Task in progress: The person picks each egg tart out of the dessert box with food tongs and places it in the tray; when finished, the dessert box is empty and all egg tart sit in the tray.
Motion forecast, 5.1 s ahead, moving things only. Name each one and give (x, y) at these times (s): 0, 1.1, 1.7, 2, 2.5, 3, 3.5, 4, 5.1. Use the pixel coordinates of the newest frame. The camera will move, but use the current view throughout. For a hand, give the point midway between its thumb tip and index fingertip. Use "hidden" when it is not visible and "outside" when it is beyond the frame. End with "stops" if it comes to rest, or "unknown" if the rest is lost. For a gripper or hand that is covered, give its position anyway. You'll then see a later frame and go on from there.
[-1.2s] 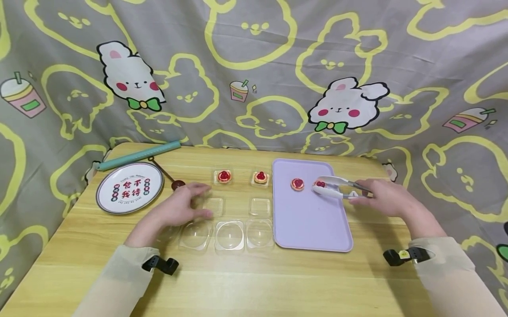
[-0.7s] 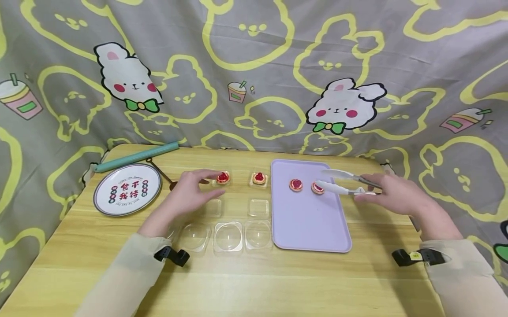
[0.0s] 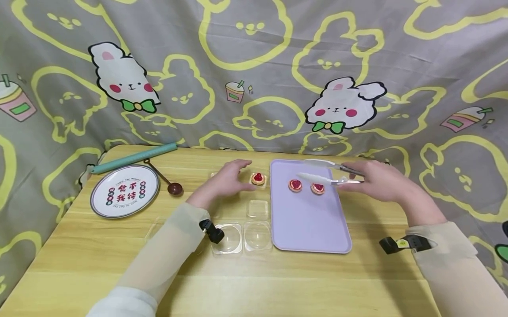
white food tongs: (329, 173) (288, 171) (276, 173) (276, 173) (284, 172) (307, 180) (320, 196) (320, 201) (323, 184)
egg tart with red topping: (258, 179) (258, 179) (257, 178) (258, 177) (265, 174) (284, 180) (299, 197) (299, 203) (298, 203)
right hand: (340, 178) (300, 172) (286, 176) (287, 178) (296, 174) (319, 183) (335, 198) (336, 203) (337, 186)

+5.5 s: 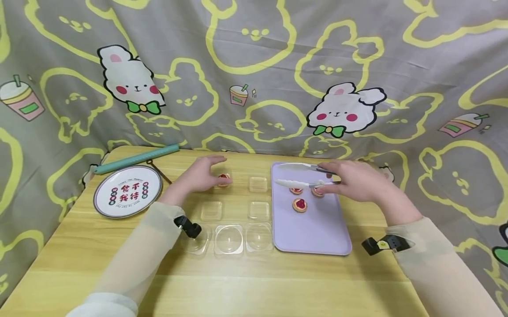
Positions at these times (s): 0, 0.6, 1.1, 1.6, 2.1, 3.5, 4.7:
white food tongs: (306, 177) (271, 171) (251, 171) (239, 172) (237, 171) (237, 170) (254, 169)
egg tart with red topping: (224, 179) (224, 179) (224, 179) (224, 179) (222, 178) (221, 178) (235, 173)
left hand: (228, 169) (218, 177) stops
right hand: (318, 179) (282, 172) (261, 172) (247, 170) (245, 172) (248, 170) (262, 168)

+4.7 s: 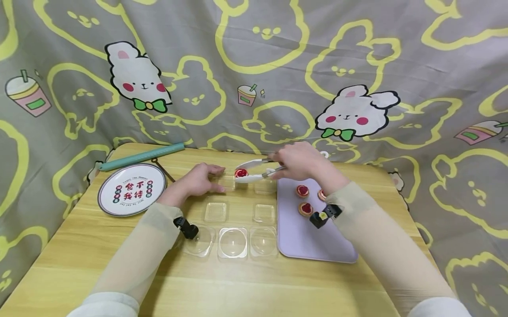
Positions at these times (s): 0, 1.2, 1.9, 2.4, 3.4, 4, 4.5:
white food tongs: (260, 171) (338, 191) (354, 214) (353, 217) (368, 201) (379, 203) (377, 206)
egg tart with red topping: (241, 174) (315, 189) (330, 210) stops
right hand: (269, 171) (357, 195) (369, 220) (367, 222) (382, 211) (392, 212) (388, 216)

